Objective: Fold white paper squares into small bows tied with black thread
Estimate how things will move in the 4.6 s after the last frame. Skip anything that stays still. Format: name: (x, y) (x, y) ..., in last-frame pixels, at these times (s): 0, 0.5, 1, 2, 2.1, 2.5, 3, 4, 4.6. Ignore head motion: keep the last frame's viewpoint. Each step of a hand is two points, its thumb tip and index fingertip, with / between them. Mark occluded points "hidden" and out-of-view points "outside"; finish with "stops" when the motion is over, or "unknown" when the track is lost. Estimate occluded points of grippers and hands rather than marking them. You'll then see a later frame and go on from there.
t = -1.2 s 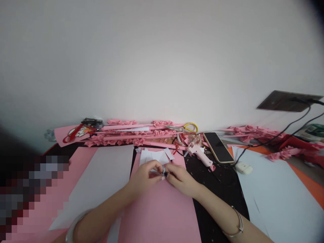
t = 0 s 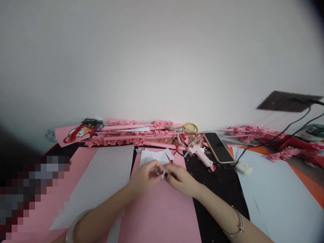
left hand: (161, 176)/(162, 174) (160, 176)/(162, 174) (160, 177)/(162, 177) (158, 177)/(160, 181) stops
right hand: (169, 177)/(172, 180) (170, 178)/(172, 180) (170, 178)/(171, 181) (169, 179)/(171, 182) (169, 180)/(171, 182) (169, 180)/(170, 182) (169, 179)/(170, 180) (166, 172)/(166, 179) (165, 169)/(168, 179)

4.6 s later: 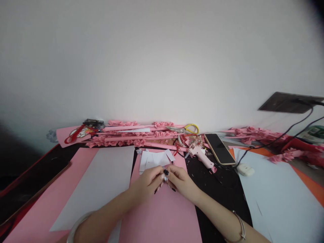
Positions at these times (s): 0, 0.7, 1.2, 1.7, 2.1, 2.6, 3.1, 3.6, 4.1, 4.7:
left hand: (164, 175)/(161, 183) (166, 173)/(163, 183) (166, 173)/(164, 183) (165, 174)/(164, 184) (163, 178)/(161, 185) (162, 182)/(162, 188) (163, 178)/(162, 185) (165, 174)/(163, 184) (165, 173)/(166, 181) (168, 183)/(163, 184)
right hand: (166, 171)/(169, 181) (167, 171)/(170, 180) (167, 169)/(171, 182) (168, 170)/(169, 180) (171, 177)/(170, 181) (172, 180)/(169, 182) (164, 174)/(169, 182) (166, 171)/(170, 180) (166, 172)/(168, 180) (164, 175)/(169, 187)

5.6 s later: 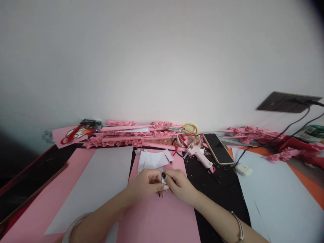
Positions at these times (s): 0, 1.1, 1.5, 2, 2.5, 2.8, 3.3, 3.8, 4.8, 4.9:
left hand: (168, 186)/(162, 188) (163, 173)/(160, 186) (164, 172)/(161, 185) (163, 172)/(158, 184) (161, 171)/(159, 182) (161, 172)/(158, 183) (160, 171)/(157, 183) (161, 174)/(158, 185) (164, 176)/(161, 186) (164, 175)/(161, 186)
right hand: (164, 177)/(170, 187) (165, 174)/(167, 184) (166, 174)/(168, 184) (167, 173)/(165, 179) (167, 175)/(160, 170) (167, 175)/(161, 172) (166, 177)/(161, 169) (167, 175)/(166, 181) (166, 173)/(169, 184) (166, 173)/(169, 183)

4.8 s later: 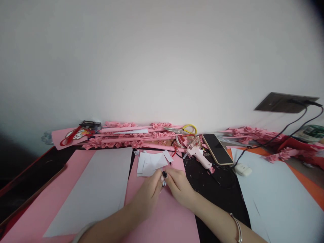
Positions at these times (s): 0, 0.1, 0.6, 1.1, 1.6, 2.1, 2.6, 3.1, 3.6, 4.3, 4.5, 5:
small folded white paper piece: (164, 180) (164, 180) (165, 178) (165, 178) (165, 178) (162, 172) (163, 174) (161, 170) (160, 171) (159, 171) (160, 172) (162, 173)
left hand: (163, 177)/(161, 187) (163, 176)/(160, 187) (163, 171)/(163, 187) (165, 171)/(162, 184) (166, 174)/(162, 184) (157, 173)/(160, 182) (161, 175)/(163, 176) (159, 168)/(161, 171) (158, 169)/(158, 166) (158, 170)/(159, 166) (159, 170)/(160, 168) (161, 172)/(164, 170)
right hand: (165, 174)/(168, 185) (165, 174)/(169, 184) (167, 173)/(171, 184) (165, 174)/(165, 183) (167, 171)/(167, 184) (166, 169)/(168, 183) (166, 169)/(168, 176) (164, 170)/(166, 174) (166, 174)/(164, 174) (165, 174)/(163, 175) (166, 174)/(164, 176) (166, 174)/(167, 178)

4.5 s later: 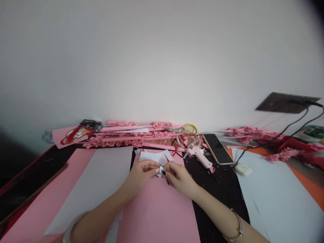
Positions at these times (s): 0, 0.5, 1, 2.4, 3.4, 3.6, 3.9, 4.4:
left hand: (159, 169)/(161, 167) (162, 171)/(165, 169) (163, 175)/(161, 176) (162, 172)/(161, 167) (162, 170)/(164, 167) (162, 169)/(165, 165) (163, 170)/(168, 164) (164, 170)/(167, 164)
right hand: (167, 173)/(165, 175) (167, 173)/(167, 177) (166, 176)/(168, 180) (169, 171)/(165, 170) stops

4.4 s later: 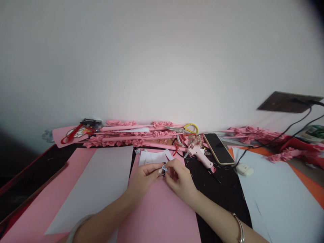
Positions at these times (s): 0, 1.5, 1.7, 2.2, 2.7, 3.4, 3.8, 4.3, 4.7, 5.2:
small folded white paper piece: (164, 169) (162, 169) (162, 170) (162, 172) (163, 171) (162, 171) (163, 172) (163, 171) (162, 168) (157, 163)
left hand: (165, 170)/(168, 164) (163, 168)/(164, 164) (164, 168)/(164, 168) (163, 168)/(167, 171) (164, 170)/(168, 165) (164, 169)/(166, 168) (163, 171)/(169, 169) (164, 171)/(170, 165) (164, 169)/(167, 162) (159, 164)/(160, 158)
right hand: (169, 174)/(165, 171) (170, 172)/(166, 170) (169, 172)/(165, 171) (168, 176)/(162, 173) (169, 173)/(164, 170) (170, 174)/(165, 171) (170, 175)/(164, 172) (169, 174)/(164, 171) (168, 175)/(163, 169) (190, 155)/(191, 144)

